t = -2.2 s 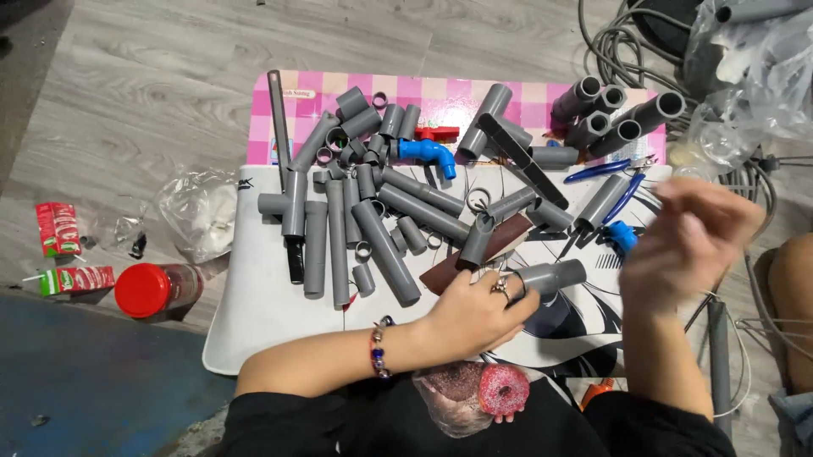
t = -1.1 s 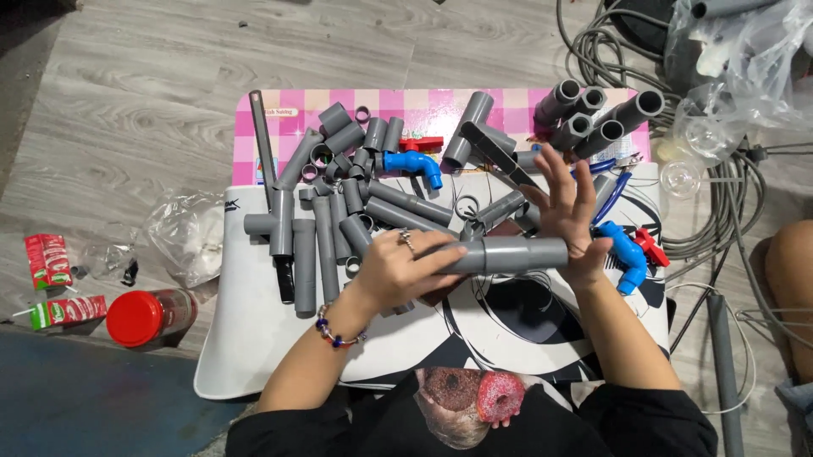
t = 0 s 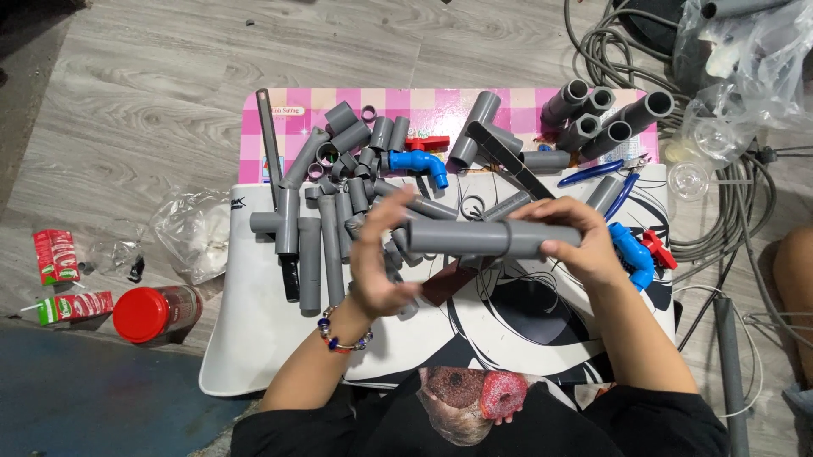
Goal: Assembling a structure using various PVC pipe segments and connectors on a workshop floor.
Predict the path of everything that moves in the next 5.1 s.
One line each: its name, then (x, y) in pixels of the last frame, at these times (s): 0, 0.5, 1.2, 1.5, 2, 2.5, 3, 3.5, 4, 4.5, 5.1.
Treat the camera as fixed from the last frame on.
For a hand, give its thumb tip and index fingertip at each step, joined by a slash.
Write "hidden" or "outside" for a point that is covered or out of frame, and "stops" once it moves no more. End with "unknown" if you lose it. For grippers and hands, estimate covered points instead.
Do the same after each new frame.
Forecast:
gray PVC pipe with reducer coupling: (495, 239) (502, 245) (475, 267) (536, 224) (538, 233) (490, 253) (509, 264) (358, 240) (460, 182) (413, 328) (486, 230)
left hand: (421, 289)/(404, 204) (341, 302)/(293, 189) (371, 309)/(347, 197) (326, 300)/(289, 192) (367, 313)/(337, 202) (461, 259)/(459, 232) (464, 308)/(499, 243) (433, 276)/(435, 233) (442, 237)/(434, 192) (422, 230)/(413, 232) (452, 248)/(440, 218)
right hand: (544, 243)/(535, 214) (551, 250)/(540, 227) (531, 261)/(520, 232) (596, 225)/(581, 205) (600, 210)/(588, 208) (568, 234)/(537, 229) (616, 221)/(570, 174) (623, 218)/(574, 170) (628, 218)/(575, 172) stops

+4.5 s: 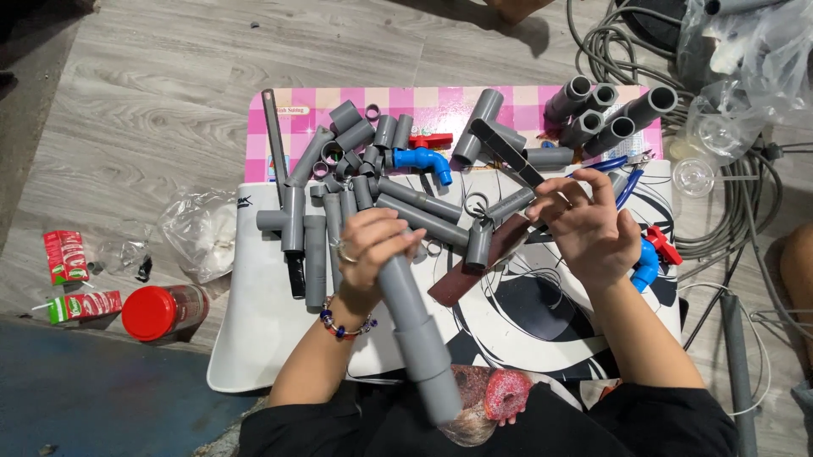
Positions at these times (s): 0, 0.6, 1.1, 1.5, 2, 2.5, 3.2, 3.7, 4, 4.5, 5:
gray PVC pipe with reducer coupling: (414, 326) (486, 229) (379, 345) (458, 203) (476, 290) (345, 233) (424, 227) (333, 236) (365, 173) (357, 178) (349, 178)
left hand: (423, 230)/(414, 231) (453, 247)/(441, 218) (445, 297)/(426, 260) (457, 273)/(453, 247) (448, 240)/(451, 241) (439, 244)/(432, 253) (427, 249)/(411, 217) (378, 227)/(364, 199) (401, 224)/(394, 200) (383, 214)/(385, 191) (375, 211)/(377, 188)
right hand: (632, 218)/(579, 174) (632, 214)/(578, 171) (632, 214)/(576, 173) (628, 214)/(571, 174) (623, 215)/(569, 177) (620, 214)/(566, 177) (574, 217)/(546, 180) (580, 213)/(540, 183) (598, 208)/(561, 178) (681, 346)/(689, 343) (682, 384)/(696, 370)

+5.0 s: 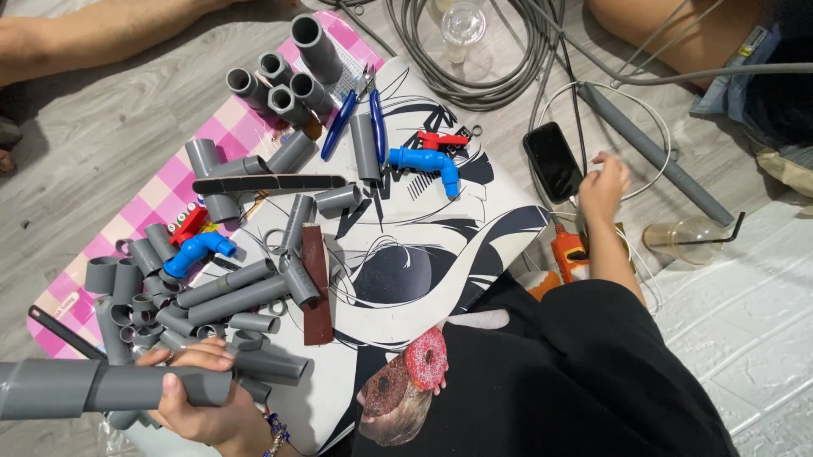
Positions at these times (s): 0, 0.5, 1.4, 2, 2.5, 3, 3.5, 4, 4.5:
gray PVC pipe with reducer coupling: (108, 388) (116, 392) (112, 398) (117, 390) (197, 300) (206, 312) (162, 368) (174, 374) (167, 380)
left hand: (167, 381)/(160, 351) (168, 388)/(164, 356) (166, 389)/(160, 359) (178, 384)/(166, 354) (268, 325)/(256, 294) (263, 326)/(234, 299) (235, 351)/(207, 329) (232, 356)/(206, 335) (244, 343)/(197, 342)
right hand: (595, 181)/(595, 162) (580, 192)/(571, 179) (577, 187)/(572, 178) (615, 149)/(608, 143) (468, 159)/(440, 156) (575, 71)/(558, 68) (619, 161)/(605, 152) (602, 171)/(589, 154) (626, 88)/(616, 94)

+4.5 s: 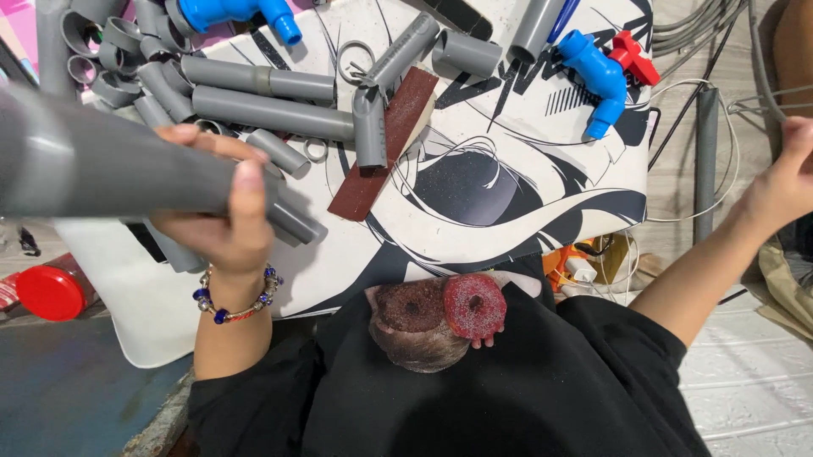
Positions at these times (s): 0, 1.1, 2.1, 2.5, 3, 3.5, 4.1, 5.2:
gray PVC pipe with reducer coupling: (108, 165) (211, 256) (322, 224) (360, 170) (344, 113) (375, 295) (401, 245) (398, 307)
left hand: (246, 170)/(180, 132) (270, 180)/(271, 162) (339, 231)/(322, 216) (285, 207)/(283, 208) (327, 225)/(311, 212) (321, 209)/(299, 216) (333, 218)/(311, 199) (327, 215)/(305, 220)
right hand: (809, 129)/(788, 129) (409, 251)/(352, 177) (475, 203)/(409, 136) (464, 178)/(439, 102) (469, 137)/(440, 57) (515, 233)/(452, 197) (528, 200)/(474, 159) (536, 227)/(468, 201)

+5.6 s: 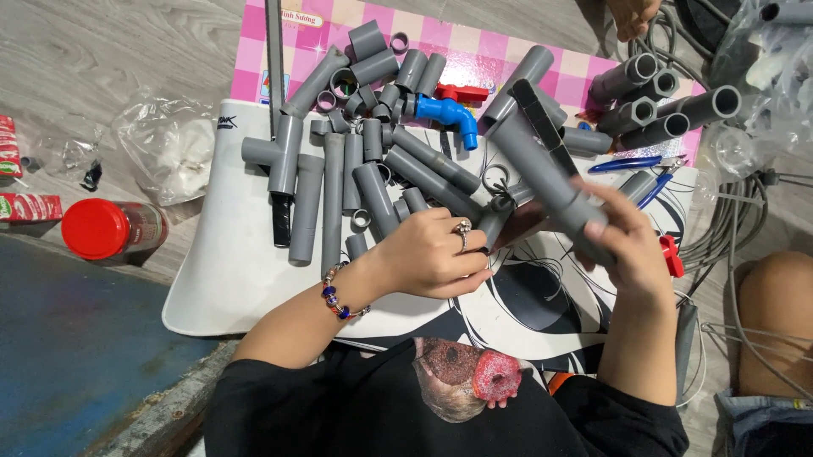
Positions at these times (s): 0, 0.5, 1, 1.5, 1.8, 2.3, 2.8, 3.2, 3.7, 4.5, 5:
gray PVC pipe with reducer coupling: (555, 188) (551, 203) (566, 286) (553, 203) (506, 195) (510, 171) (527, 147) stops
left hand: (487, 263)/(468, 261) (488, 263)/(472, 260) (483, 253)/(478, 247) (492, 260)/(488, 261) (508, 293)/(491, 292) (518, 315)/(485, 322) (515, 326)/(497, 331) (520, 322)/(526, 322) (535, 348)/(497, 343) (524, 358)/(489, 353) (515, 348)/(492, 350)
right hand: (589, 238)/(575, 191) (587, 245)/(576, 198) (620, 303)/(588, 259) (596, 252)/(585, 196) (517, 236)/(528, 197) (517, 230)/(520, 189) (525, 332)/(528, 338) (516, 354)/(518, 355) (519, 351)/(511, 336) (508, 340)/(520, 343) (507, 343)/(506, 337)

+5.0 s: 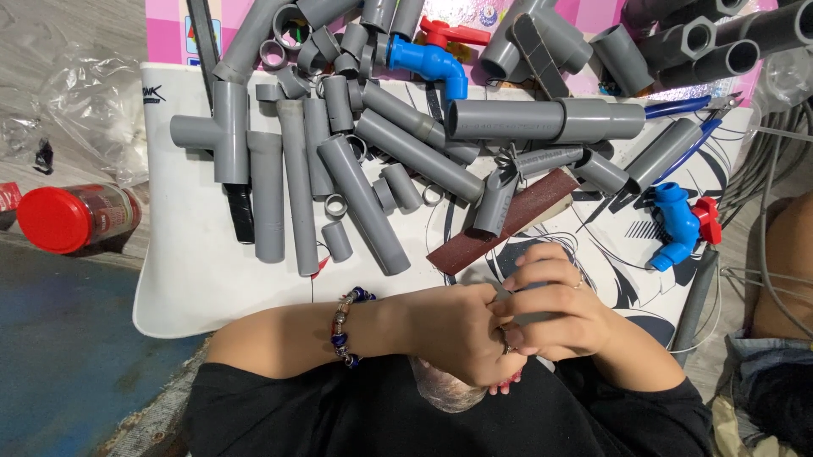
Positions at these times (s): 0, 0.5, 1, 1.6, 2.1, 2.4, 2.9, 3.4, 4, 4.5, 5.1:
gray PVC pipe with reducer coupling: (545, 121) (545, 121) (545, 121) (545, 121) (545, 121) (545, 121) (545, 121) (545, 121) (545, 121) (578, 137) (623, 172)
left hand: (520, 342)/(494, 344) (521, 323)/(497, 329) (526, 324)/(516, 320) (530, 335)/(504, 320) (522, 313)/(503, 321) (526, 315)/(502, 324) (522, 304)/(499, 316) (520, 300)/(498, 305) (509, 212)/(505, 164) (488, 159)/(490, 110) (497, 176)/(507, 139)
right hand: (511, 340)/(510, 334) (519, 330)/(526, 344) (518, 354)/(518, 358) (515, 350)/(517, 349) (537, 377)/(547, 348) (521, 341)/(515, 329) (587, 335)/(556, 304) (538, 339)/(521, 323) (568, 292)/(578, 237) (583, 250)/(571, 208) (578, 233)/(548, 210)

